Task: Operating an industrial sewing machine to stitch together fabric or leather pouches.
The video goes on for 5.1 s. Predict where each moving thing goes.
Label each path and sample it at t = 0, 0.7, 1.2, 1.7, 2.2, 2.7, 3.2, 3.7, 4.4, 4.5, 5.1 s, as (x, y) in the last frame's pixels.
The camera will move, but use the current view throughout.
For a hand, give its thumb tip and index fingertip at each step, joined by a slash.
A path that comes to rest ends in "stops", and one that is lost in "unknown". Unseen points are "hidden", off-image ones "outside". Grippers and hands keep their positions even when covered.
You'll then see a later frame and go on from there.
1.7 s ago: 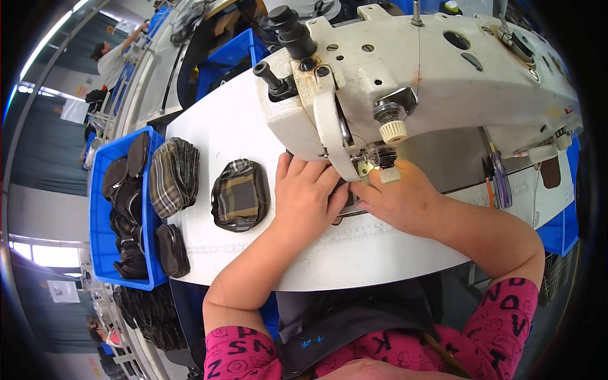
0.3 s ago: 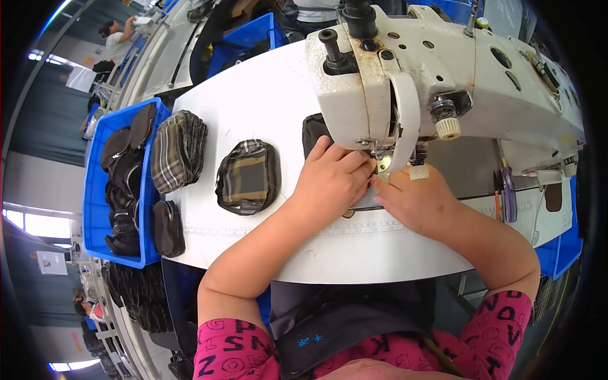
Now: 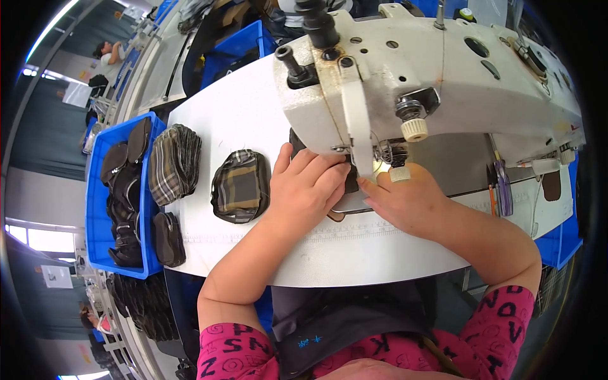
dark brown fabric pouch: (318, 157) (319, 161) (318, 160) (316, 156) (308, 150) (303, 154) (304, 154) (303, 155) (302, 155) (302, 155) (300, 160)
left hand: (338, 179)/(343, 166) (344, 184)/(357, 171) (344, 190)/(358, 180) (344, 190)/(358, 180) (345, 185)/(357, 171) (354, 183)/(357, 168) (347, 186)/(359, 172) (349, 185)/(361, 170) (352, 183)/(360, 172) (353, 182)/(360, 172) (355, 177)/(359, 168)
right hand: (373, 202)/(366, 183) (364, 211)/(365, 187) (361, 225)/(364, 196) (361, 227)/(365, 198) (360, 223)/(367, 195) (364, 212)/(371, 182) (362, 214)/(366, 185) (363, 216)/(370, 188) (363, 223)/(361, 194) stops

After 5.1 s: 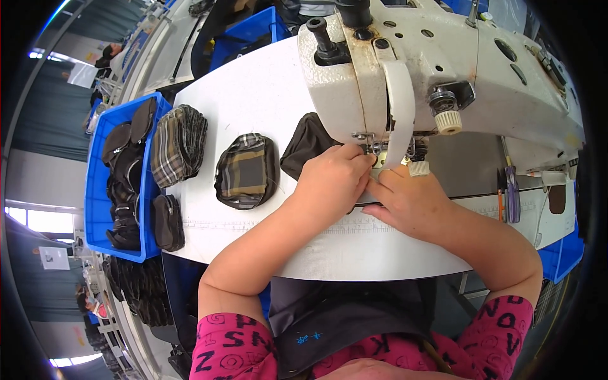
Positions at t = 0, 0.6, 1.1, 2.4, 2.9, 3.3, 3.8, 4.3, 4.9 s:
dark brown fabric pouch: (311, 147) (314, 145) (317, 153) (324, 165) (320, 163) (321, 162) (321, 161) (319, 151) (319, 148)
left hand: (366, 169)/(370, 160) (360, 183)/(365, 165) (365, 184)/(370, 162) (356, 170)/(360, 159) (357, 183)/(358, 174) (365, 187)/(366, 178) (371, 188)/(370, 181) (368, 173)/(367, 165) (362, 187)/(369, 167)
right hand: (371, 216)/(371, 186) (372, 209)/(375, 185) (379, 201)/(381, 178) (381, 200)/(369, 183) (385, 202)/(376, 188) (391, 207)/(384, 196) (393, 209)/(387, 201) (394, 196)/(383, 179) (392, 201)/(382, 188)

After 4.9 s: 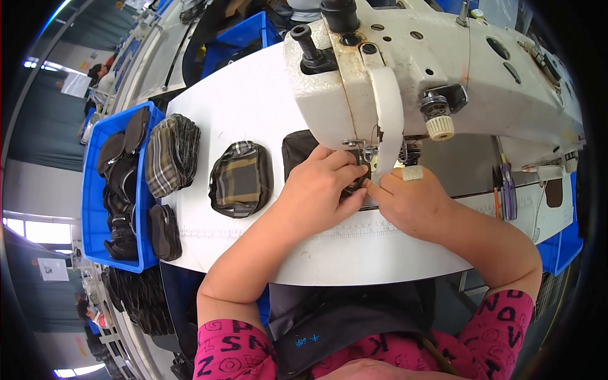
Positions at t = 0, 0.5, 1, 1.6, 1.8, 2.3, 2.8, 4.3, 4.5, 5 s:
left hand: (356, 192)/(363, 170) (357, 190)/(365, 165) (338, 175)/(351, 169) (353, 180)/(360, 164) (346, 181)/(360, 158) (346, 184)/(355, 171) (350, 182)/(356, 170) (350, 189)/(364, 175) (351, 186)/(363, 171) (352, 182)/(362, 167)
right hand: (387, 204)/(376, 192) (386, 200)/(371, 183) (387, 198)/(369, 173) (383, 194)/(379, 189) (379, 195)/(371, 186) (378, 197)/(368, 183) (377, 203)/(377, 192) (371, 216)/(371, 194) (372, 211)/(372, 190) (371, 209)/(370, 181)

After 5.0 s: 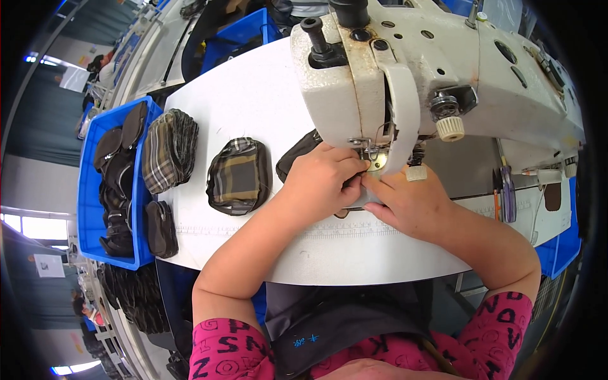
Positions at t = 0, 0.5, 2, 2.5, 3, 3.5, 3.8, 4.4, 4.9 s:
dark brown fabric pouch: (306, 157) (307, 161) (327, 181) (337, 187) (338, 188) (337, 187) (338, 184) (338, 177) (338, 170)
left hand: (353, 181)/(363, 166) (354, 181)/(366, 166) (348, 182)/(363, 165) (354, 178)/(363, 165) (356, 176)/(362, 165) (351, 181)/(365, 164) (353, 177)/(362, 161) (358, 193)/(363, 168) (358, 186)/(362, 162)
right hand: (371, 208)/(371, 181) (372, 212)/(374, 189) (371, 209)/(370, 183) (381, 197)/(377, 176) (370, 224)/(369, 208) (380, 228)/(381, 224) (381, 223)/(379, 217) (385, 221)/(383, 213) (394, 181)/(382, 162)

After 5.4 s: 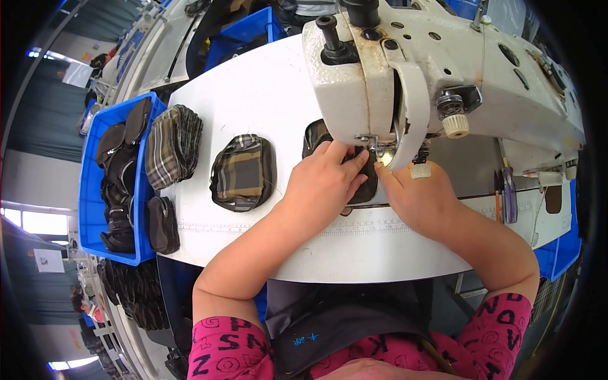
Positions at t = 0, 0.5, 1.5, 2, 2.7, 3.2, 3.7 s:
dark brown fabric pouch: (342, 163) (339, 153) (334, 159) (169, 213) (165, 217) stops
plaid fabric panel: (169, 147) (169, 147) (169, 147) (169, 147) (169, 147) (179, 135) (238, 141)
left hand: (360, 179)/(365, 155) (356, 168)/(360, 147) (328, 168)/(304, 156) (151, 218)/(148, 213) (171, 212)/(154, 205) (181, 139)/(175, 146) (249, 163)/(248, 160)
right hand: (398, 186)/(383, 162) (394, 190)/(377, 166) (395, 186)/(374, 168) (398, 171)/(376, 158) stops

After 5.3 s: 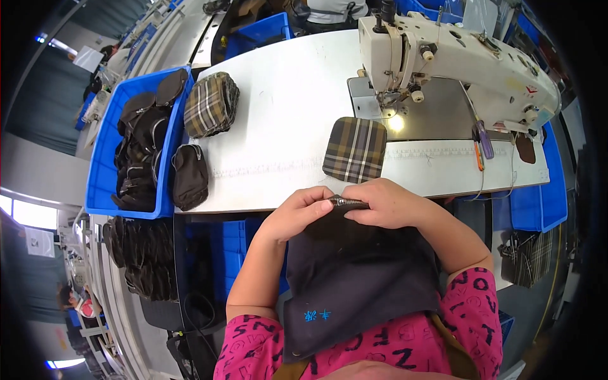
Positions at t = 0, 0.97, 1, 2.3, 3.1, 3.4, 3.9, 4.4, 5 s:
brown zippered pouch piece with plaid lining: (337, 220) (334, 230) (334, 229) (351, 245) (340, 233) (337, 224) (335, 192) (339, 173) (342, 159)
plaid fabric panel: (355, 149) (355, 149) (355, 149) (355, 149) (356, 152) (361, 144) (364, 143) (364, 143) (346, 172)
left hand: (328, 203)/(332, 205) (303, 210)/(303, 213) (304, 209)/(304, 213) (337, 211)/(329, 233) (326, 225)/(328, 222) (316, 202)/(319, 206) (346, 149)/(346, 152) (346, 127)/(346, 134) (362, 128)/(360, 124)
right hand: (348, 219)/(352, 207) (356, 225)/(359, 229) (354, 226)/(358, 229) (352, 242)/(354, 243) (363, 208)/(361, 188) (372, 195)/(363, 171) (375, 211)/(364, 199) (383, 181)/(372, 168) (384, 179)/(374, 162)

